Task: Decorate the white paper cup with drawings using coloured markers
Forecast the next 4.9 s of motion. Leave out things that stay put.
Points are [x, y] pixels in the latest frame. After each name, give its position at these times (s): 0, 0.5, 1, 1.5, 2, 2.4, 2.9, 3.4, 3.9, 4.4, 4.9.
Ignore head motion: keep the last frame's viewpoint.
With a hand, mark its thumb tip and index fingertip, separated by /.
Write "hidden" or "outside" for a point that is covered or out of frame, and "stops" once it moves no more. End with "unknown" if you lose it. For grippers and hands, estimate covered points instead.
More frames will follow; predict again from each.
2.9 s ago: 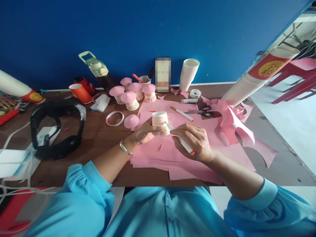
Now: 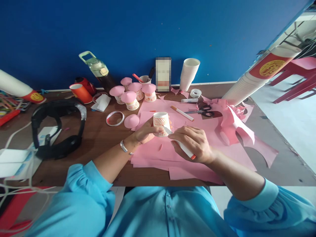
right hand: [174, 139]/[169, 138] [173, 139]/[167, 137] [175, 135]/[171, 135] [177, 133]/[172, 132] [174, 139]/[168, 137] [172, 139]/[166, 136] [173, 137]/[167, 136] [177, 133]/[171, 133] [173, 139]/[167, 138] [172, 139]/[165, 137] [174, 136]/[168, 136]

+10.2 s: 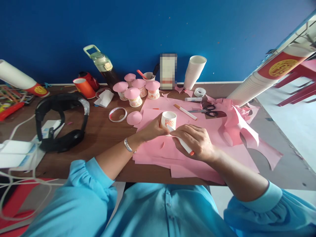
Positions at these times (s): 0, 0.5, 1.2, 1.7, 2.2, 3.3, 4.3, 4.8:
white marker with orange-red end: [181, 142] [184, 140] [181, 142] [183, 141] [186, 146] [185, 119] [187, 136] [186, 136]
left hand: [174, 133]/[174, 120] [176, 133]/[174, 121] [175, 134]/[175, 119] [176, 134]/[175, 122] [173, 132]/[173, 122] [167, 123]/[170, 117] [172, 126]/[171, 121] [173, 127]/[172, 123]
right hand: [176, 136]/[170, 135] [179, 134]/[171, 133] [176, 136]/[171, 136] [177, 135]/[172, 135] [178, 140]/[173, 138] [173, 129]/[176, 115] [179, 134]/[174, 124] [179, 132]/[174, 124]

